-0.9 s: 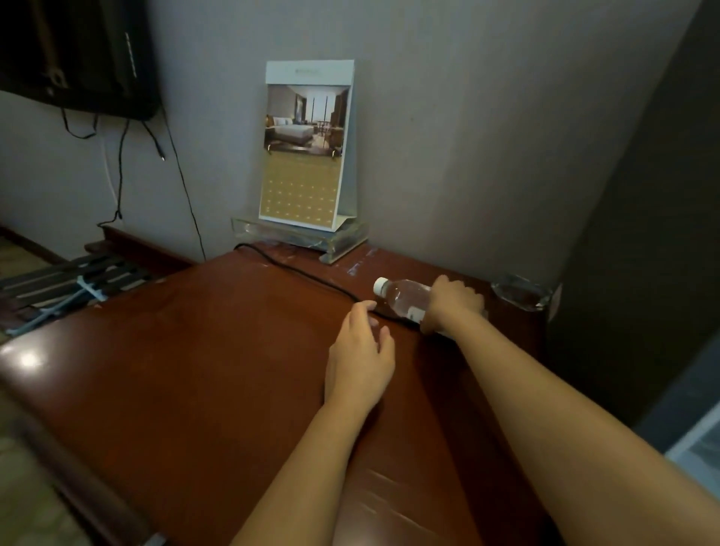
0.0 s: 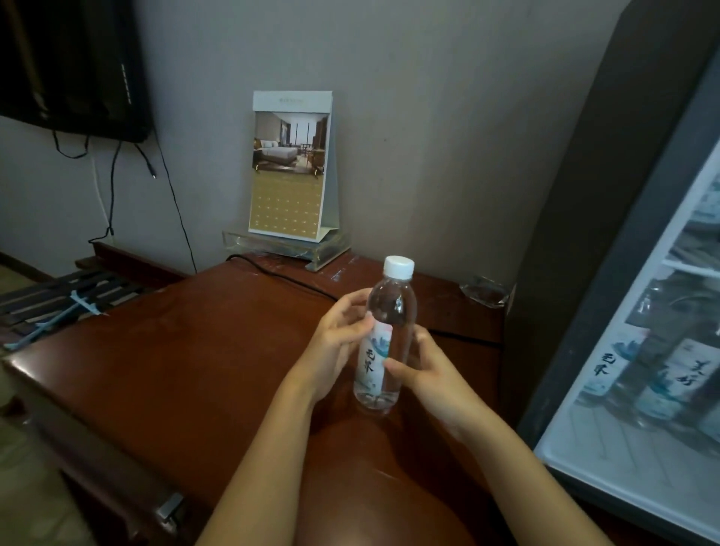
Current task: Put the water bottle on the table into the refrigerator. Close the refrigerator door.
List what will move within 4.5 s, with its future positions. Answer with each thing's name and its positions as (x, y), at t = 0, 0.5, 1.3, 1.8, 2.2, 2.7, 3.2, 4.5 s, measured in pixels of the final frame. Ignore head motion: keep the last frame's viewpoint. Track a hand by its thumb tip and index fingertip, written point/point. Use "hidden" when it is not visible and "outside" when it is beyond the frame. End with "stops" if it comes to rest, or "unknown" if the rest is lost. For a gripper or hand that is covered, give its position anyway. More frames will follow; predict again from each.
clear water bottle with white cap: (385, 338) (401, 363) outside outside outside outside outside outside
left hand: (380, 324)/(382, 297) (407, 339)/(407, 350) outside outside outside outside outside unknown
right hand: (380, 363)/(386, 323) (372, 409)/(395, 348) outside outside outside outside unknown

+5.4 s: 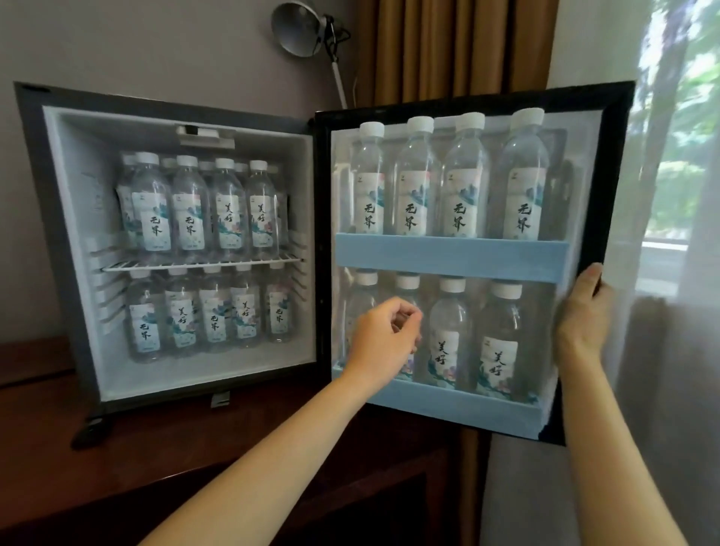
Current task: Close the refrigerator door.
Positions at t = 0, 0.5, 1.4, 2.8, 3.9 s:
dark gray mini fridge door: (453, 268) (448, 275) (205, 291) (205, 250) (196, 260)

